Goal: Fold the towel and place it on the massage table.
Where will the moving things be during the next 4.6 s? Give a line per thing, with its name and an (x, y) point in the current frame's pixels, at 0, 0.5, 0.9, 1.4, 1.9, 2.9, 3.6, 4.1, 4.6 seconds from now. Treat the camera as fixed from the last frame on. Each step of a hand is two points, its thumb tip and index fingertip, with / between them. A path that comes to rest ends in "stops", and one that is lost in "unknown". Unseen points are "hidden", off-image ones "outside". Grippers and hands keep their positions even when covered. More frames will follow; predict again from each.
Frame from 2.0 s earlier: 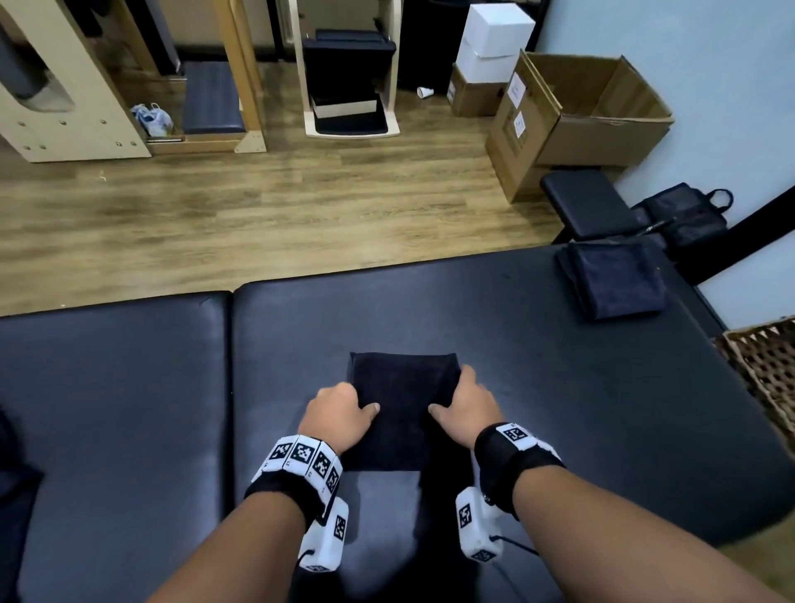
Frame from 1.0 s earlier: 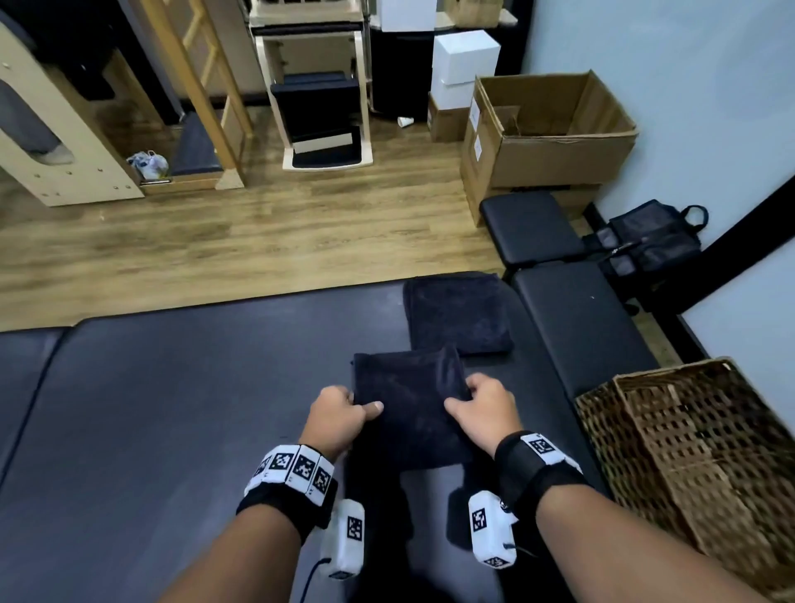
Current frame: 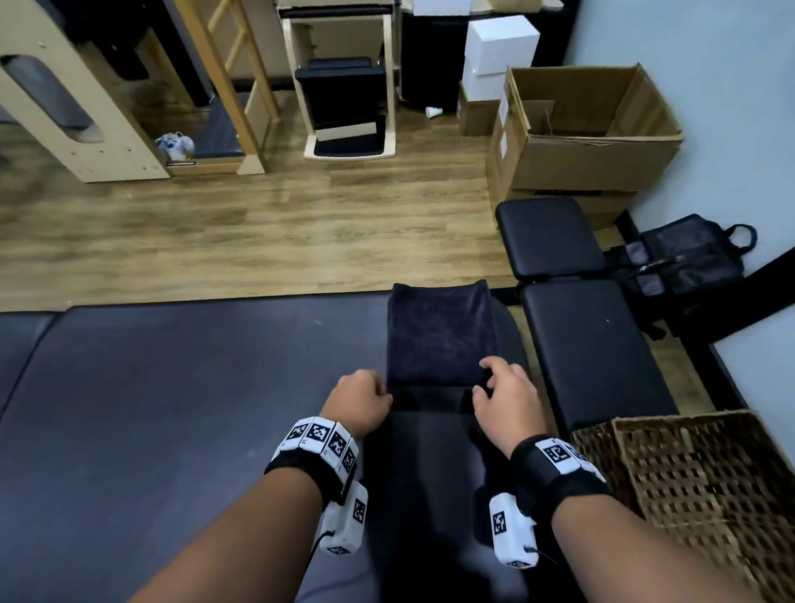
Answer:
left hand: (383, 404)/(374, 408) outside outside outside outside outside outside outside outside
right hand: (474, 393)/(474, 376) (356, 553)/(363, 547) outside outside outside outside outside outside outside

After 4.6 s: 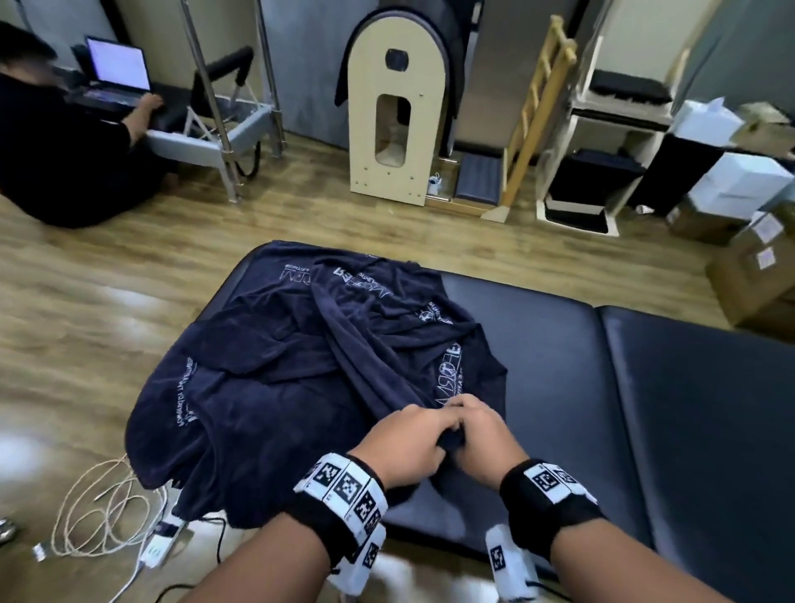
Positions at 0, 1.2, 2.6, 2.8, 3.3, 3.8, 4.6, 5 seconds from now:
dark navy towel: (379, 373) outside outside outside outside outside (686, 402) (677, 394)
left hand: (434, 445)/(458, 428) (746, 339)/(740, 328) (705, 237)/(715, 239) (688, 353)/(681, 360) (773, 557)/(759, 562) (702, 444)/(716, 461) (583, 347)/(581, 351) (579, 345)/(575, 345)
right hand: (454, 445)/(446, 434) outside outside outside outside outside (721, 401)/(729, 405) (703, 378)/(702, 376)

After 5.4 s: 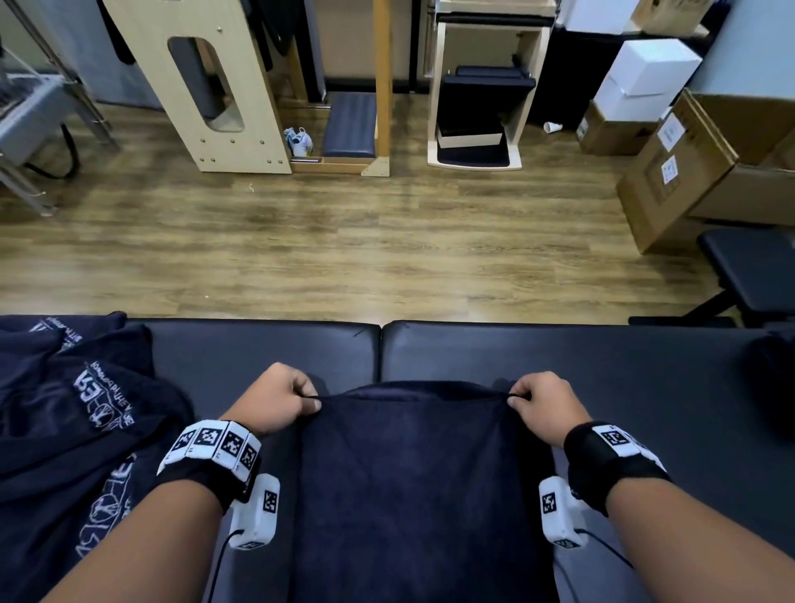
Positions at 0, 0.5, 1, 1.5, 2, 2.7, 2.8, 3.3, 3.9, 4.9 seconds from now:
dark navy towel: (420, 491) (412, 469) (458, 465) outside outside outside outside outside outside (527, 596)
left hand: (312, 409)/(304, 414) (283, 345)/(265, 354) (282, 525)/(292, 552) outside (334, 549)/(330, 570) (328, 557)/(326, 559) (325, 593)/(322, 590) outside outside (495, 587)/(475, 544)
right hand: (514, 400)/(511, 408) (587, 344)/(576, 341) (654, 519)/(625, 515) outside (599, 550)/(596, 565) (519, 602)/(521, 535) outside/(526, 534) outside outside outside

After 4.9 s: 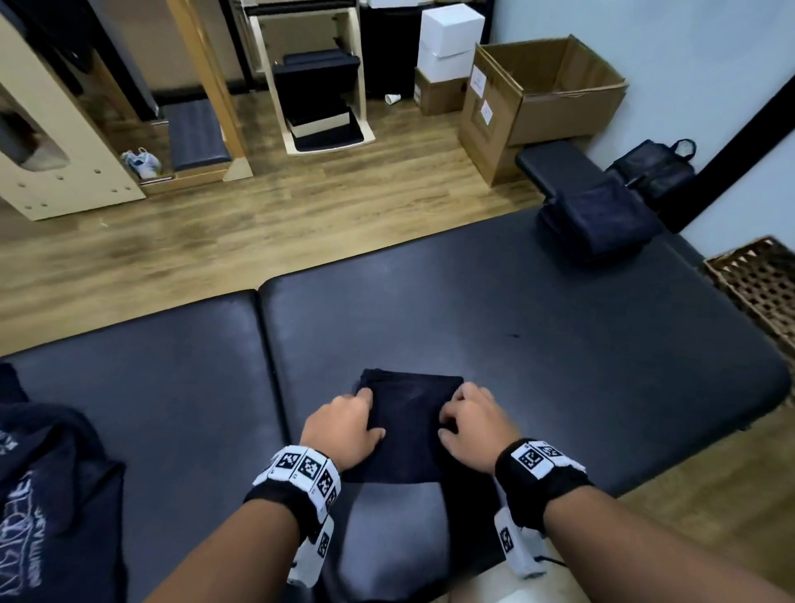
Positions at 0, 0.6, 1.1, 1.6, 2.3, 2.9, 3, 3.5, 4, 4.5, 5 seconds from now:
dark navy towel: (407, 425) (433, 460) (551, 480) (635, 424) (624, 291) (580, 223) stops
left hand: (382, 428)/(363, 408) (404, 464)/(388, 456) (559, 482)/(546, 479) (670, 421)/(658, 421) (663, 265)/(650, 254) (622, 229)/(608, 219) (615, 235)/(604, 226) (624, 247)/(611, 240) (643, 408)/(653, 410) outside outside
right hand: (444, 430)/(443, 425) (477, 465)/(479, 463) (633, 502)/(629, 495) (725, 421)/(728, 421) (705, 254)/(701, 253) (664, 209)/(653, 195) (662, 213)/(647, 205) (670, 215)/(652, 202) (669, 289)/(659, 289) (670, 464)/(660, 453) outside/(579, 571)

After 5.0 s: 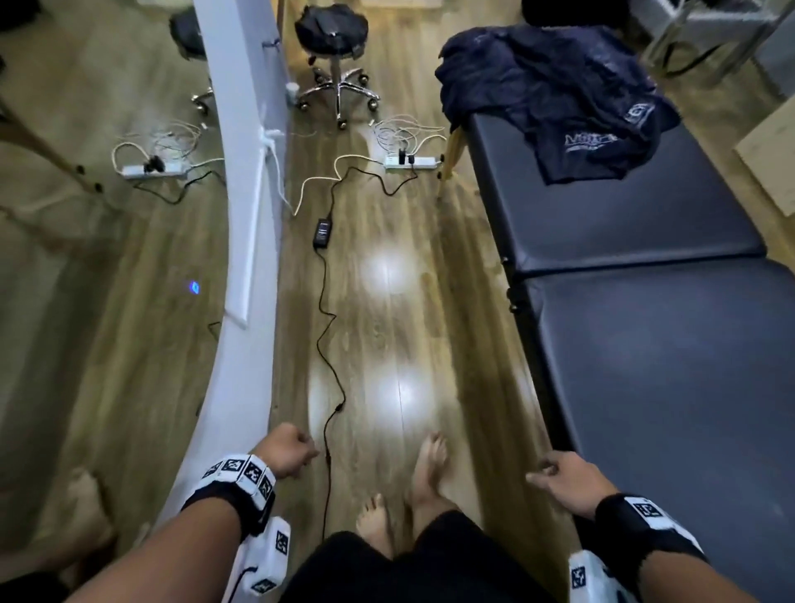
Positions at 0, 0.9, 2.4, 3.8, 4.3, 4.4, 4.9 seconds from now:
dark navy towel with white logo: (590, 143) (590, 143) (552, 125) (559, 148) (584, 176) (586, 191) (590, 199)
left hand: (313, 453)/(305, 462) (283, 244)/(281, 252) (510, 40)/(513, 44) (577, 71)/(582, 75) (575, 109)/(583, 112) (588, 116)/(597, 117) (632, 144)/(632, 145)
right hand: (524, 477)/(536, 469) (450, 264)/(457, 267) (550, 76)/(570, 72) (571, 93)/(582, 90) (598, 161)/(614, 144) (602, 187)/(620, 172) (625, 167)/(635, 170)

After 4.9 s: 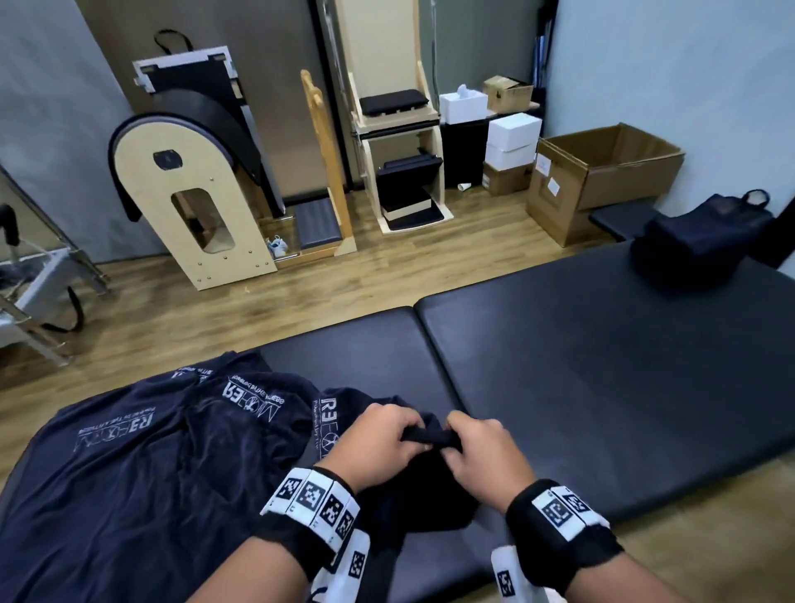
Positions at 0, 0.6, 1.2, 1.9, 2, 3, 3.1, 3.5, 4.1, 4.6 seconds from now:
dark navy towel with white logo: (397, 460) (433, 416) (469, 371) (462, 369) (457, 368) (391, 229) (393, 195) (442, 214) (521, 351) (568, 411)
left hand: (425, 440)/(416, 436) (445, 351)/(448, 347) (453, 349)/(445, 350) (397, 313)/(407, 312) (391, 312)/(398, 312) (292, 89)/(299, 83) (269, 46)/(275, 40) (339, 198)/(344, 185) (459, 446)/(468, 451) (486, 443)/(497, 452)
right hand: (451, 447)/(453, 435) (467, 362)/(465, 350) (573, 281)/(562, 282) (579, 290)/(571, 297) (583, 294)/(573, 303) (498, 74)/(492, 69) (507, 22)/(498, 11) (553, 166)/(548, 157) (657, 386)/(660, 396) (682, 384)/(684, 390)

